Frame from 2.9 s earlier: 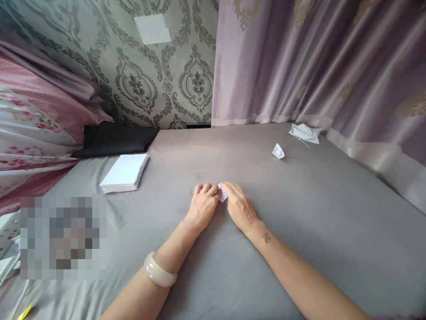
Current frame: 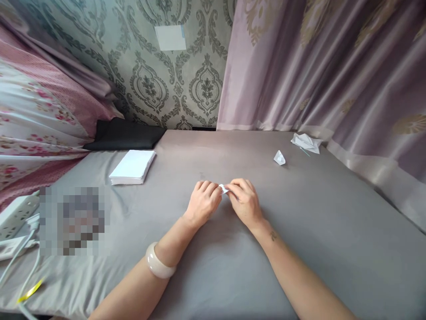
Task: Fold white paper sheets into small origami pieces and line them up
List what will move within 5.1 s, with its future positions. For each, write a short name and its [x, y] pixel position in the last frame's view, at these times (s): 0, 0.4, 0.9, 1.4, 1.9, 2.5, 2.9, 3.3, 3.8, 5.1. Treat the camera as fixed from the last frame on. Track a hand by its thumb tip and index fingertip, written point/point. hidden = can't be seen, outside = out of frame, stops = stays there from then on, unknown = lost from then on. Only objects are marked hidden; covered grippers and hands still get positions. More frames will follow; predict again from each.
left hand: [220, 193]/[222, 193] [219, 190]/[220, 192] [218, 197]/[217, 199] [214, 194]/[213, 197] [213, 194]/[211, 197] [215, 195]/[222, 194] [216, 200]/[221, 199] [217, 200]/[224, 197] [216, 204]/[224, 196] [222, 197]/[219, 200]
right hand: [229, 189]/[222, 187] [231, 189]/[225, 190] [228, 198]/[226, 201] [228, 193]/[228, 198] [227, 193]/[228, 199] [228, 194]/[230, 196] [239, 197]/[229, 195] [237, 201]/[227, 199] [240, 201]/[226, 191] [227, 196]/[227, 191]

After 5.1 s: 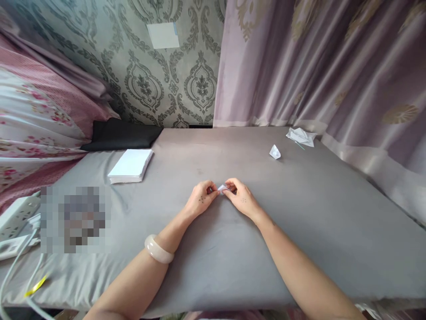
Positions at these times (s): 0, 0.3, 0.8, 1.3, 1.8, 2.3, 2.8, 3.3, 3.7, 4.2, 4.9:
small white origami paper boat: [222, 188] [224, 184] [223, 180] [221, 180] [219, 183] [218, 184] [221, 185] [220, 186] [220, 187] [223, 192] [228, 195]
left hand: [219, 191]/[216, 194] [221, 185]/[221, 187] [225, 185]/[220, 176] [222, 184]/[221, 172] [218, 184]/[219, 174] [221, 183]/[220, 181] [223, 184]/[221, 184] [223, 184]/[220, 184] [225, 185]/[218, 187] [225, 190]/[218, 190] [226, 191]/[227, 190]
right hand: [224, 190]/[224, 185] [225, 186]/[224, 187] [229, 185]/[223, 181] [221, 188]/[218, 183] [221, 188]/[219, 183] [220, 188]/[218, 184] [222, 187]/[218, 182] [223, 185]/[220, 184] [222, 186]/[224, 186] [227, 190]/[226, 194] [229, 188]/[231, 193]

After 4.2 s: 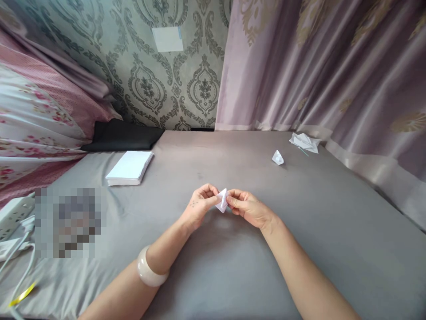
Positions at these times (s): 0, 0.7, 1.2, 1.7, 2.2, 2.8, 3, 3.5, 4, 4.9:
small white origami paper boat: [222, 200] [227, 203] [231, 201] [229, 200] [227, 197] [226, 200] [225, 199] [225, 191] [222, 198] [224, 199]
left hand: [225, 197]/[217, 197] [226, 199]/[227, 198] [226, 197]/[228, 197] [228, 197]/[224, 203] [226, 194]/[224, 200] [226, 198]/[224, 201] [226, 197]/[220, 200] [227, 196]/[222, 186] [224, 192]/[222, 196] [225, 201]/[225, 199]
right hand: [227, 198]/[226, 201] [230, 196]/[231, 201] [230, 191]/[229, 195] [228, 191]/[227, 194] [231, 189]/[229, 196] [228, 195]/[228, 196] [226, 195]/[229, 197] [226, 193]/[224, 191] [223, 194]/[221, 199] [230, 193]/[228, 198]

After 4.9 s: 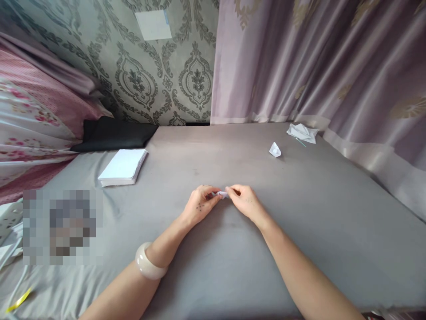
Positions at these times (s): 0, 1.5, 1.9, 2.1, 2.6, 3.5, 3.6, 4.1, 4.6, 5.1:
left hand: [222, 196]/[223, 194] [223, 195]/[224, 195] [223, 195]/[225, 195] [223, 194]/[225, 195] [215, 193]/[220, 189] [218, 194]/[220, 198] [217, 195]/[222, 194] [217, 197]/[223, 197] [219, 198]/[222, 200] [220, 197]/[222, 179]
right hand: [227, 188]/[225, 194] [226, 192]/[221, 194] [226, 192]/[223, 193] [228, 192]/[224, 193] [231, 190]/[228, 192] [230, 190]/[227, 193] [228, 191]/[223, 190] [229, 196]/[223, 196] [229, 201]/[226, 199] [227, 195]/[227, 195]

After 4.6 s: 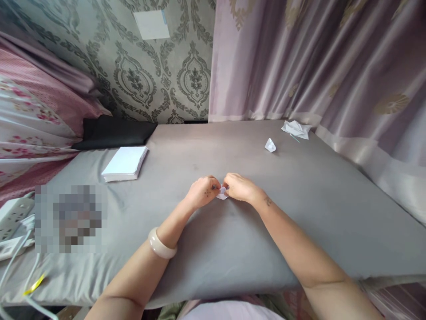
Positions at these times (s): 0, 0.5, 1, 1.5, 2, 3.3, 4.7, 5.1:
small white origami paper boat: [222, 193] [222, 184] [221, 185] [217, 183] [213, 183] [222, 184] [225, 187] [224, 188]
left hand: [218, 190]/[221, 192] [219, 189]/[221, 172] [218, 180]/[223, 178] [217, 180]/[221, 185] [214, 179]/[217, 184] [222, 183]/[224, 180] [225, 182]/[225, 186] [223, 182]/[223, 187]
right hand: [228, 192]/[224, 190] [226, 187]/[225, 187] [224, 184]/[224, 190] [222, 184]/[216, 185] [219, 187]/[212, 184] [227, 180]/[225, 174] [226, 180]/[234, 192] [225, 181]/[223, 187]

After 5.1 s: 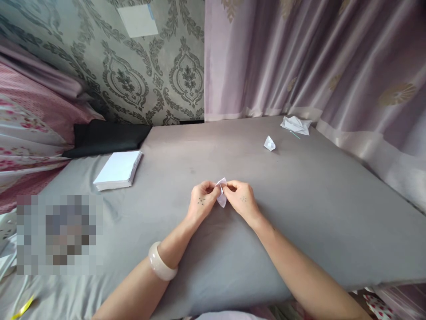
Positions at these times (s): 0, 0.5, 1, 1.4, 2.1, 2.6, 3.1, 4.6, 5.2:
left hand: [220, 186]/[220, 192] [220, 187]/[223, 189] [215, 186]/[214, 193] [220, 189]/[219, 194] [218, 189]/[217, 195] [210, 190]/[216, 188] [215, 190]/[217, 193] [219, 204]/[222, 200] [220, 199]/[221, 201]
right hand: [222, 185]/[221, 191] [222, 186]/[219, 192] [218, 191]/[215, 197] [222, 189]/[221, 195] [222, 189]/[219, 186] [227, 192]/[225, 191] [225, 197]/[217, 197] [226, 199]/[223, 201] [225, 200]/[226, 203]

